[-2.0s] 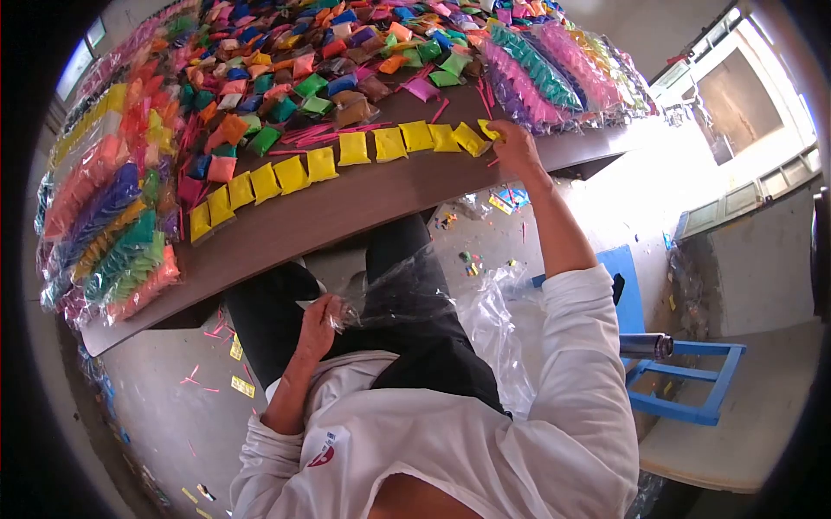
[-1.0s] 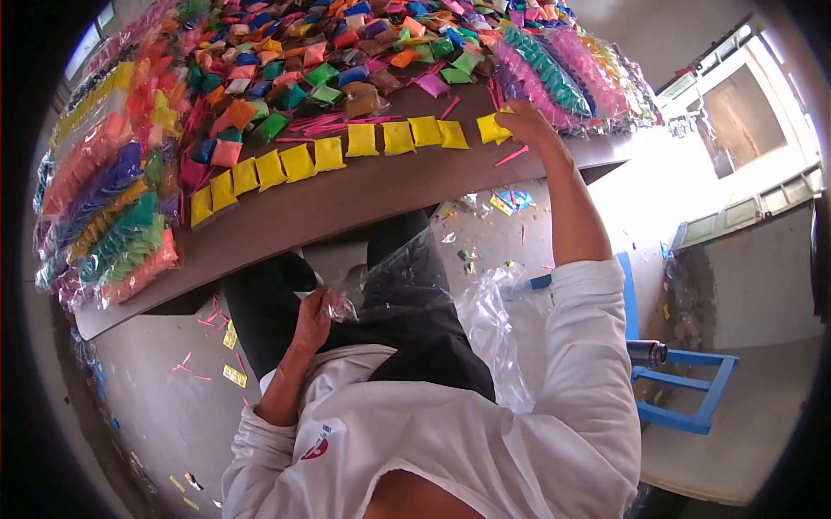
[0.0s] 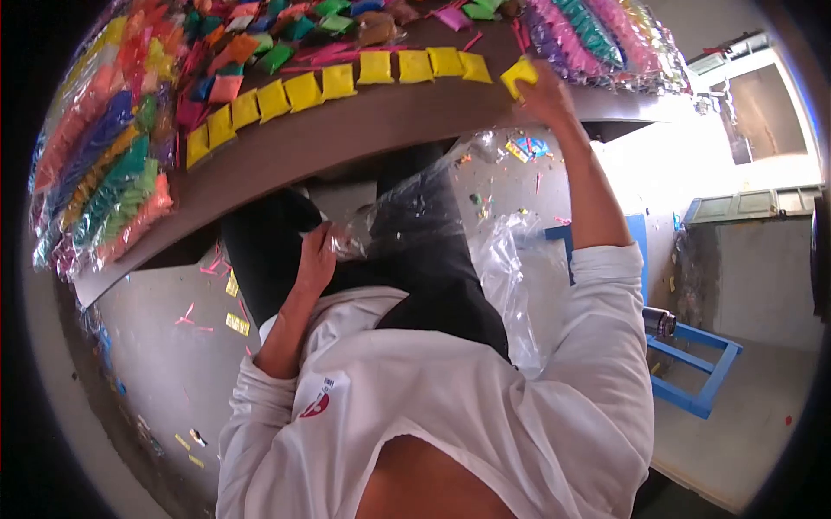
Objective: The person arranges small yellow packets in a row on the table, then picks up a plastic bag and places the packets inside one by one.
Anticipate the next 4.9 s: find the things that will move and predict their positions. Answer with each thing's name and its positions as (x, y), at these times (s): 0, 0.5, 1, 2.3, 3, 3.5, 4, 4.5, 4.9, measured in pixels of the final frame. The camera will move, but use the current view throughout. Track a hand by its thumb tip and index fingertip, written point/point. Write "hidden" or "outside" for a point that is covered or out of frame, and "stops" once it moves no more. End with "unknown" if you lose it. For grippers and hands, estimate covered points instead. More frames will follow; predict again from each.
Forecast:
clear plastic bag: (409, 210) (411, 202) (353, 105) (385, 115) (373, 117) (381, 113) (376, 135) (374, 151) (366, 128)
yellow packet: (525, 73) (483, 170) (447, 75) (322, 131) (301, 150) (294, 150) (294, 162) (297, 160) (301, 154)
yellow packet: (513, 80) (453, 175) (417, 75) (316, 142) (294, 150) (288, 155) stops
left hand: (334, 228)/(340, 233) (339, 212)/(348, 224) (283, 133)/(293, 146) (295, 122)/(285, 136) (273, 123)/(284, 140) (272, 127)/(282, 132) (285, 135)/(284, 135) (281, 133)/(285, 133) (276, 129)/(281, 137)
right hand: (519, 82)/(530, 67) (462, 187)/(476, 158) (423, 85)/(444, 64) (318, 151)/(326, 117) (300, 179)/(302, 138) (301, 167)/(301, 143) (312, 160)/(305, 143) (458, 162)/(473, 181) (449, 106)/(448, 101)

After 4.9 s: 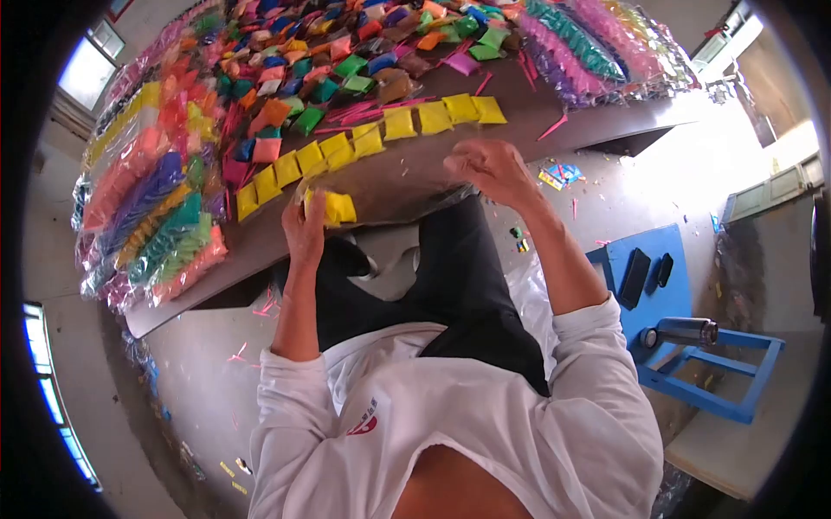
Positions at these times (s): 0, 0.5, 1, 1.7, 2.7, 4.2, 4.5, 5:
yellow packet: (488, 110) (482, 106) (467, 102) (517, 71) (358, 204) stops
yellow packet: (461, 109) (461, 109) (456, 107) (502, 69) (349, 207) stops
yellow packet: (434, 118) (434, 118) (434, 118) (434, 118) (434, 118) (432, 117) (438, 113) (401, 117)
right hand: (465, 154)/(464, 149) (487, 119)/(479, 90) (463, 123)/(448, 93) (517, 67)/(510, 65) (363, 223)/(361, 186) (436, 127)/(428, 102) (431, 129)/(425, 103) (398, 138)/(388, 104)

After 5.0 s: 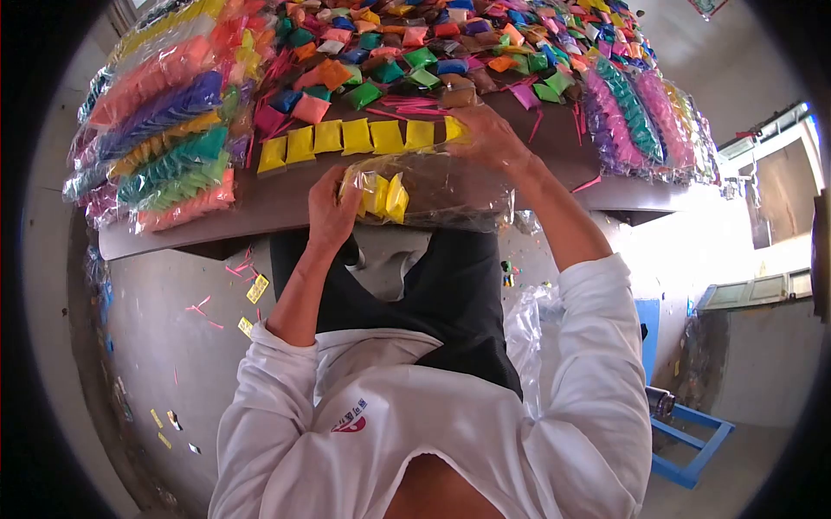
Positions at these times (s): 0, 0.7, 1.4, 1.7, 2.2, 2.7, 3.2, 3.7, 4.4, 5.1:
clear plastic bag: (435, 188) (432, 180) (428, 166) (426, 165) (430, 172) (426, 174) (421, 180) (413, 179) (430, 171) (431, 173)
yellow packet: (396, 197) (394, 193) (391, 180) (391, 181) (392, 182) stops
yellow packet: (458, 127) (478, 159) (423, 172) (425, 185) (426, 180) (428, 181) (431, 188) stops
yellow packet: (451, 130) (454, 182) (409, 180) (409, 183) (410, 182) (412, 183) (415, 189) stops
yellow packet: (419, 135) (419, 135) (419, 135) (419, 135) (419, 135) (419, 136) (413, 130) (386, 137) (474, 163) (460, 186)
yellow packet: (386, 136) (386, 136) (386, 136) (386, 136) (386, 136) (386, 136) (386, 136) (377, 138) (458, 177) (445, 191)
right hand: (454, 147)/(454, 110) (459, 176)/(467, 157) (401, 163)/(421, 164) (403, 169)/(427, 177) (454, 89)/(449, 87) (423, 140)/(421, 111) (421, 145)/(415, 120) (390, 148)/(374, 119) (458, 166)/(452, 163) (456, 172)/(464, 178)

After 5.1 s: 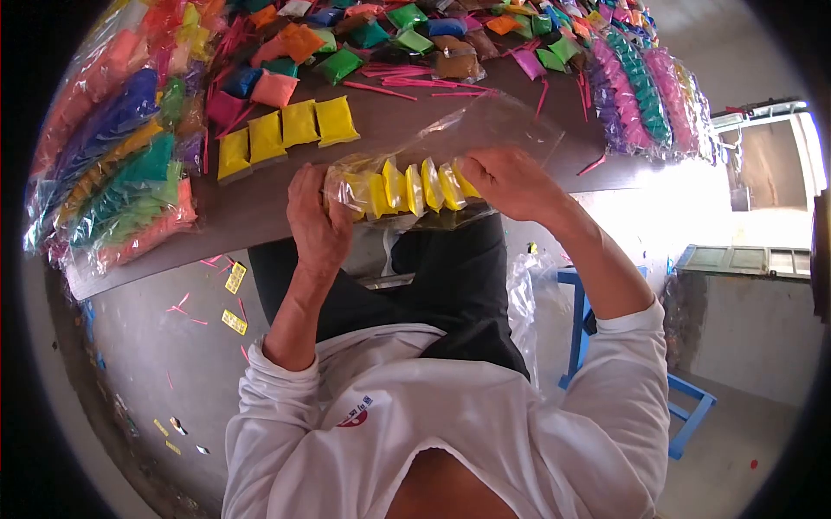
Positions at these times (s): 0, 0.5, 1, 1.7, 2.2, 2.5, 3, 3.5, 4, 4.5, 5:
clear plastic bag: (435, 169) (425, 175) (416, 188) (400, 192) (428, 176) (436, 169) (441, 170) (440, 166) (432, 182) (400, 196) (434, 182)
yellow packet: (467, 180) (461, 183) (449, 186) (422, 192) (453, 187) (464, 185) (467, 184) (467, 185) (458, 185) (461, 184) (465, 184)
yellow packet: (451, 187) (450, 191) (446, 191) (435, 193) (448, 191) stops
yellow packet: (336, 121) (336, 121) (327, 123) (301, 121) (360, 6) (528, 162) (498, 194) stops
yellow packet: (300, 123) (300, 123) (300, 123) (289, 126) (340, 32) (506, 180) (482, 188) stops
yellow packet: (266, 136) (266, 136) (266, 136) (266, 136) (266, 136) (266, 136) (266, 136) (266, 136) (266, 136) (260, 139) (511, 91)
right hand: (466, 167)/(472, 171) (484, 142)/(482, 138) (342, 143)/(328, 109) (302, 138)/(281, 112) (327, 61)/(334, 21) (511, 184)/(501, 157) (494, 177)/(513, 188) (505, 178)/(505, 177) (376, 74)/(370, 64) (274, 153)/(268, 131) (520, 93)/(524, 57)

